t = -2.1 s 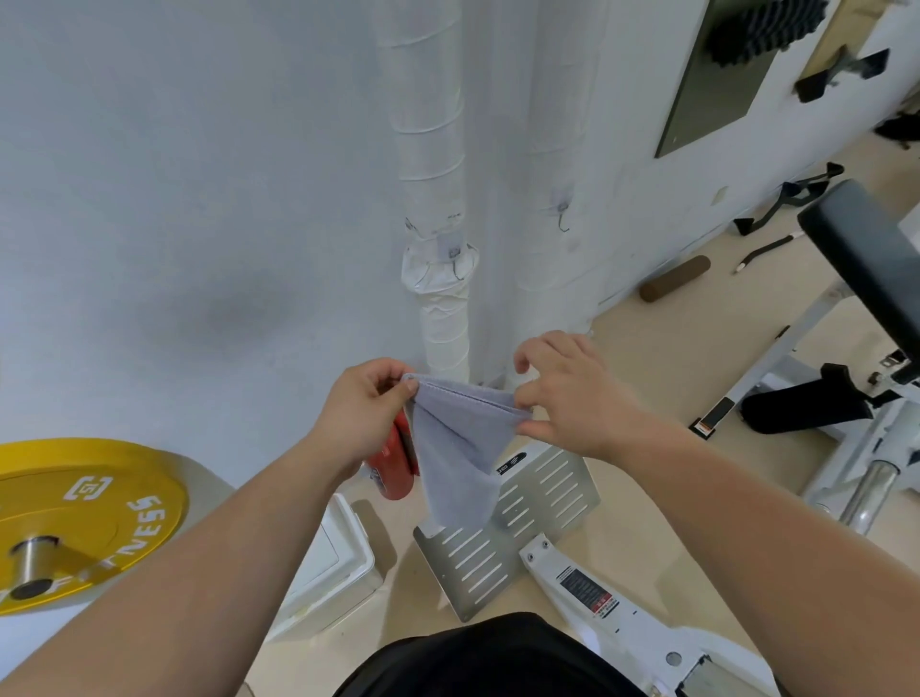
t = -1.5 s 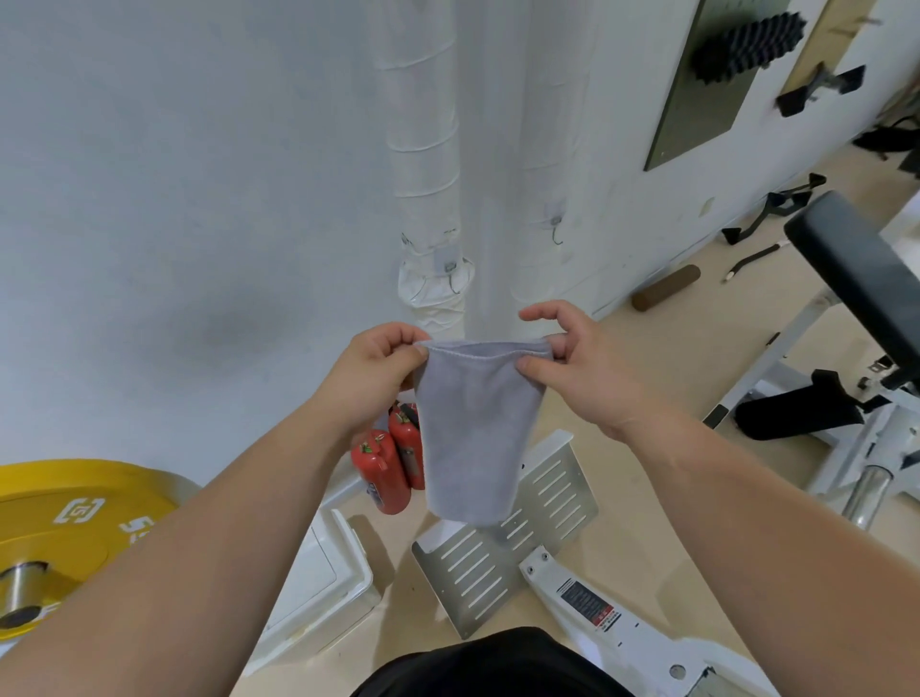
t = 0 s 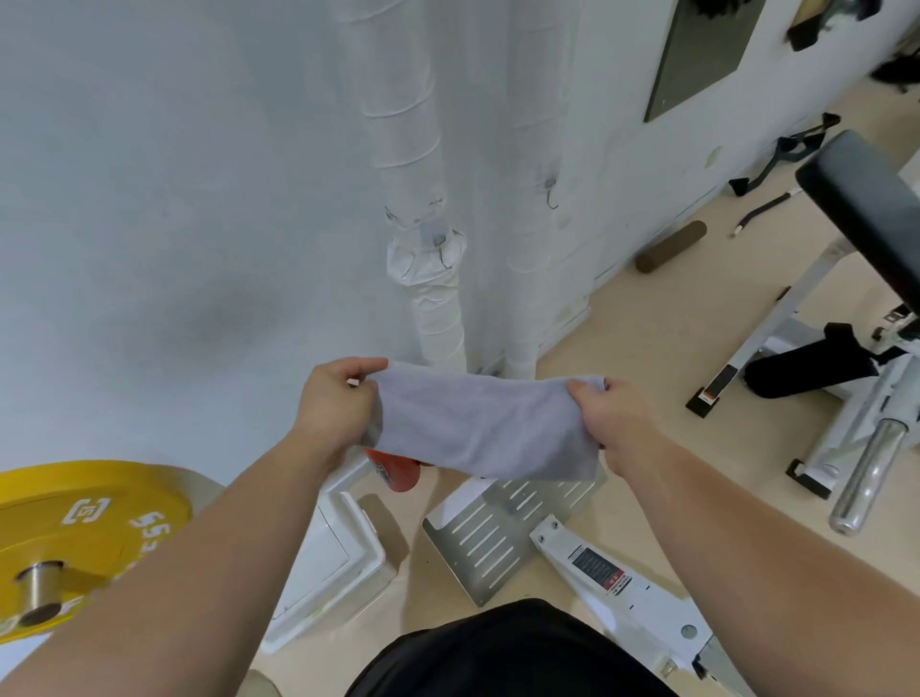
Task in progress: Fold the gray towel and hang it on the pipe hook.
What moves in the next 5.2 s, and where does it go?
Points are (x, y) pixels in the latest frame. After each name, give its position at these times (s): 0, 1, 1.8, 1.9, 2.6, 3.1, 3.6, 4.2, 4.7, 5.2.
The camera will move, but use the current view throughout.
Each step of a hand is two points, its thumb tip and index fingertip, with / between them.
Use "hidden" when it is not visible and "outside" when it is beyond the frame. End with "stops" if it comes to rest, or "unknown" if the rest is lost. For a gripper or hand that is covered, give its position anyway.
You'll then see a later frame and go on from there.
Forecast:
gray towel: (486, 423) (490, 390) (479, 367) (466, 351) (418, 299) (472, 293) (461, 285) (443, 253) (440, 248) (439, 244)
left hand: (365, 384)/(388, 363) (453, 379)/(434, 332) (451, 367)/(432, 292) (448, 355)/(435, 279) (420, 315)/(406, 259) (463, 291)/(459, 254) (435, 284)/(423, 285) (436, 270)/(422, 262) (426, 267)/(413, 253) (418, 265)/(409, 250)
right hand: (568, 384)/(566, 392) (491, 388)/(499, 378) (492, 337)/(515, 345) (482, 327)/(503, 337) (430, 308)/(438, 307) (482, 269)/(481, 267) (483, 262)/(484, 251) (459, 246)/(462, 240) (455, 257)/(459, 240) (454, 253)/(459, 234)

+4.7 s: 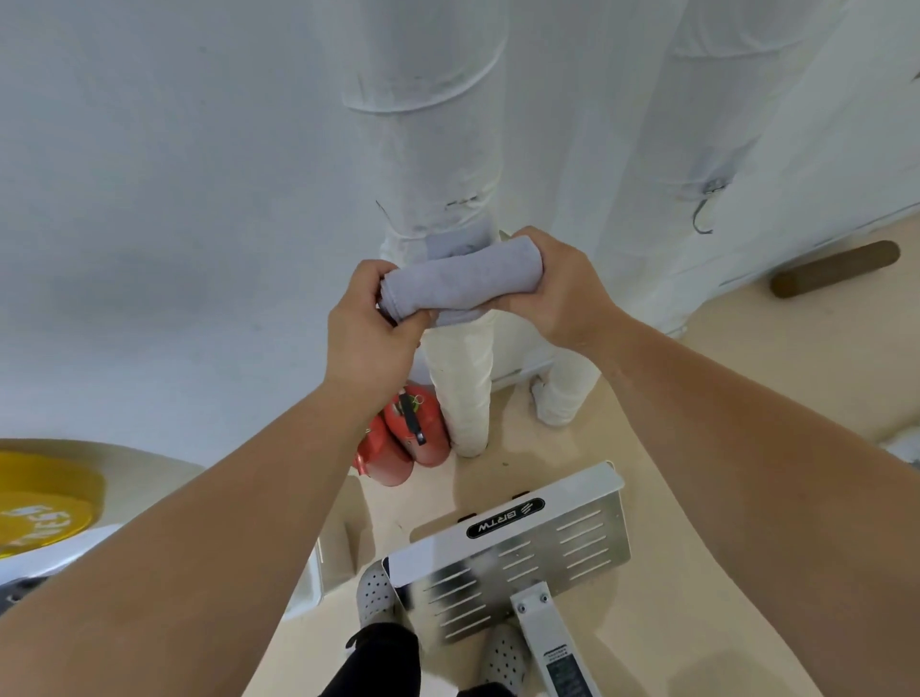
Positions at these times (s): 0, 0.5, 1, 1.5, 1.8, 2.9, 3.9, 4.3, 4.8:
gray towel: (461, 280) (462, 273) (462, 293) (464, 290) (465, 287) (468, 304) (459, 280) (473, 275) (467, 275)
left hand: (426, 312)/(405, 283) (413, 303)/(396, 278) (430, 323)/(411, 309) (454, 311)/(423, 280) (444, 307)/(421, 299) (449, 335)/(415, 290) (421, 299)/(380, 273) (470, 312)/(437, 278) (463, 306)/(434, 273)
right hand: (484, 304)/(505, 266) (487, 292)/(505, 259) (485, 320)/(494, 284) (489, 290)/(503, 270) (492, 286)/(506, 270) (504, 307)/(548, 246) (480, 301)/(502, 250) (484, 295)/(498, 240) (475, 301)/(487, 244)

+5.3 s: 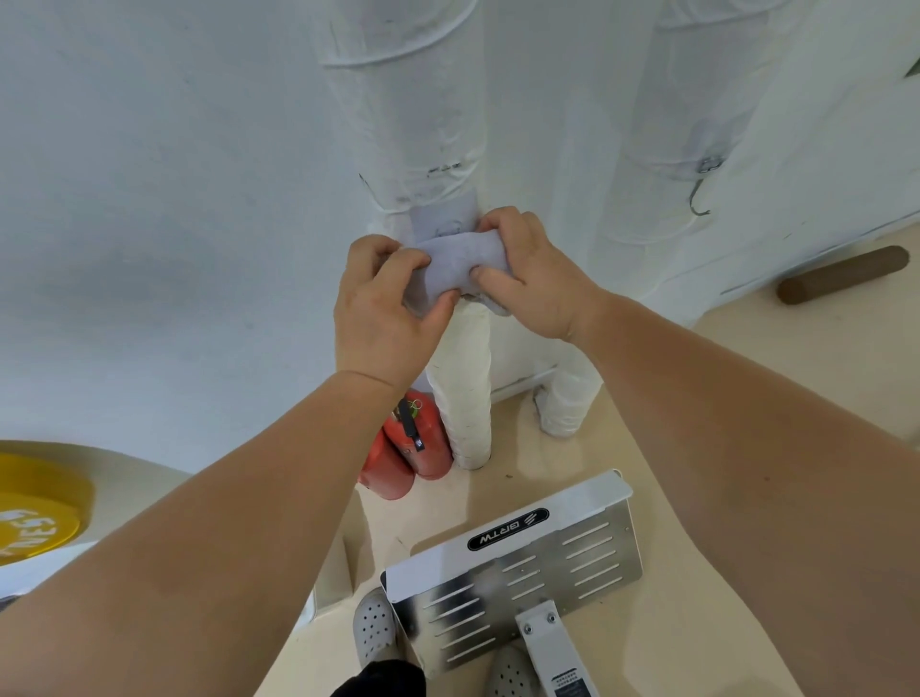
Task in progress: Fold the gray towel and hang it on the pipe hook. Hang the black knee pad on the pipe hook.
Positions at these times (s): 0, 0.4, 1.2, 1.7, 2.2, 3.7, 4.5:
left hand: (450, 290)/(425, 265) (444, 289)/(414, 279) (432, 266)/(421, 270) (441, 292)/(427, 279) (427, 322)/(421, 280) outside outside
right hand: (470, 273)/(478, 237) (488, 269)/(488, 250) (481, 262)/(472, 251) (478, 280)/(475, 256) (508, 326)/(498, 274) outside outside

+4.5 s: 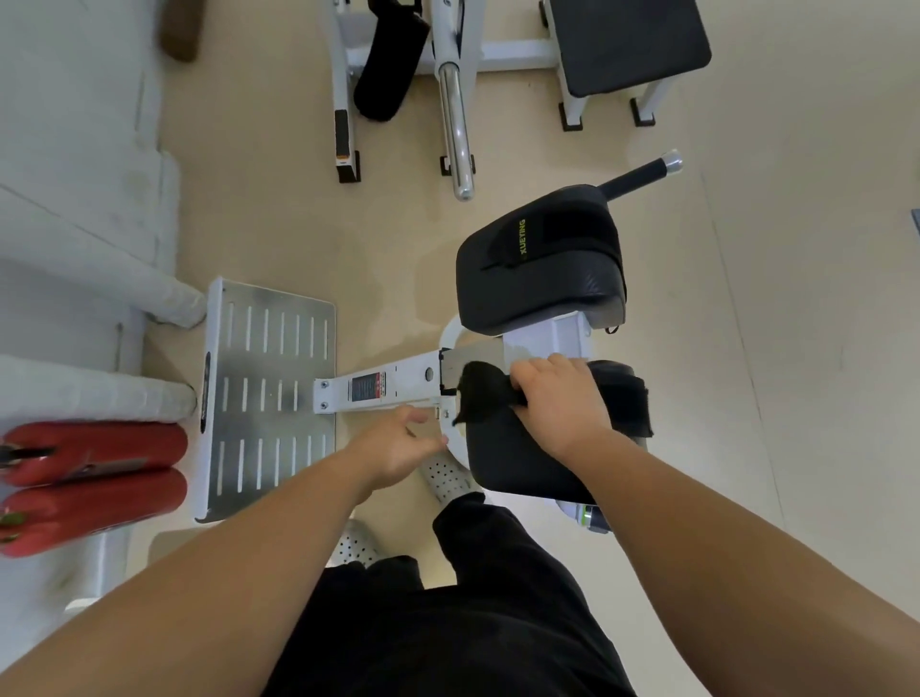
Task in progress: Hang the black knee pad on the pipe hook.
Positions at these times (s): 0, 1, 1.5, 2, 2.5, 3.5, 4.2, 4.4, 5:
black knee pad strap: (553, 392) (382, 296) (388, 326) (286, 315) (93, 372) outside outside outside outside
black knee pad strap: (555, 236) (540, 229) (531, 248) (313, 269) (208, 340) outside outside outside outside
left hand: (448, 433)/(429, 415) (375, 310)/(378, 286) (372, 322)/(377, 299) (315, 283)/(310, 280) (58, 264)/(39, 242) outside outside outside outside
right hand: (514, 389)/(517, 389) (543, 254)/(532, 207) (513, 266)/(495, 249) (353, 316)/(340, 307) (425, 325)/(405, 330) (184, 347)/(113, 325) outside outside outside

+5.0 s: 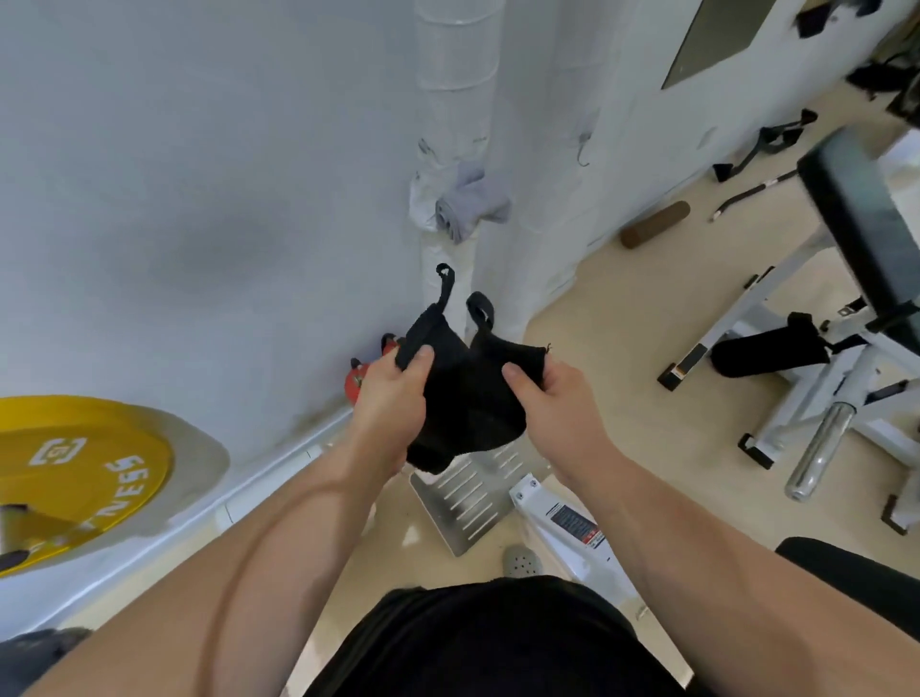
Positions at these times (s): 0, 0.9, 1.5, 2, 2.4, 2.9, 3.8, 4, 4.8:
black knee pad strap: (436, 388) (443, 359) (386, 395) (412, 408) (362, 421) (416, 403) (501, 336) (520, 318) (558, 350)
black knee pad strap: (496, 395) (544, 344) (576, 401) (556, 427) (596, 380) (567, 423) (549, 379) (549, 367) (546, 348)
left hand: (421, 344)/(442, 350) (424, 318)/(436, 318) (339, 325)/(341, 325) (351, 401)/(363, 409) (297, 451)/(306, 453) (394, 375)/(385, 395) (493, 327)/(505, 328) (508, 319)/(538, 328) (552, 285)/(561, 309)
right hand: (507, 364)/(495, 362) (549, 309)/(536, 300) (575, 353)/(588, 357) (599, 416)/(597, 413) (611, 389)/(620, 398) (555, 406)/(557, 396) (546, 346)/(532, 346) (548, 330)/(539, 332) (553, 295)/(556, 312)

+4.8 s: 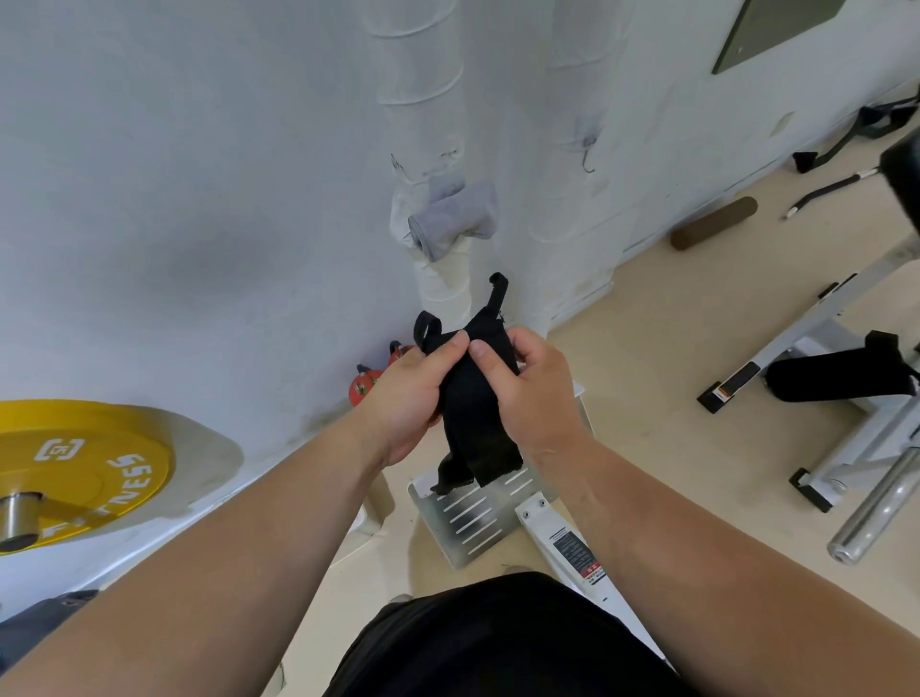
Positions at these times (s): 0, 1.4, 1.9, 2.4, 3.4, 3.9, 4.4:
black knee pad strap: (477, 402) (518, 340) (419, 306) (464, 290) (552, 273) (577, 257) (579, 252)
black knee pad strap: (463, 400) (518, 340) (419, 306) (464, 290) (552, 273) (577, 257) (579, 252)
left hand: (469, 330)/(490, 355) (510, 314)/(541, 321) (405, 265)/(421, 266) (459, 251)/(472, 248) (539, 241)/(549, 245) (563, 228)/(580, 228) (562, 229)/(575, 231)
right hand: (474, 341)/(480, 358) (517, 318)/(524, 307) (470, 248)/(469, 236) (503, 219)/(497, 198) (593, 228)/(588, 224) (625, 215)/(630, 220) (624, 231)/(620, 220)

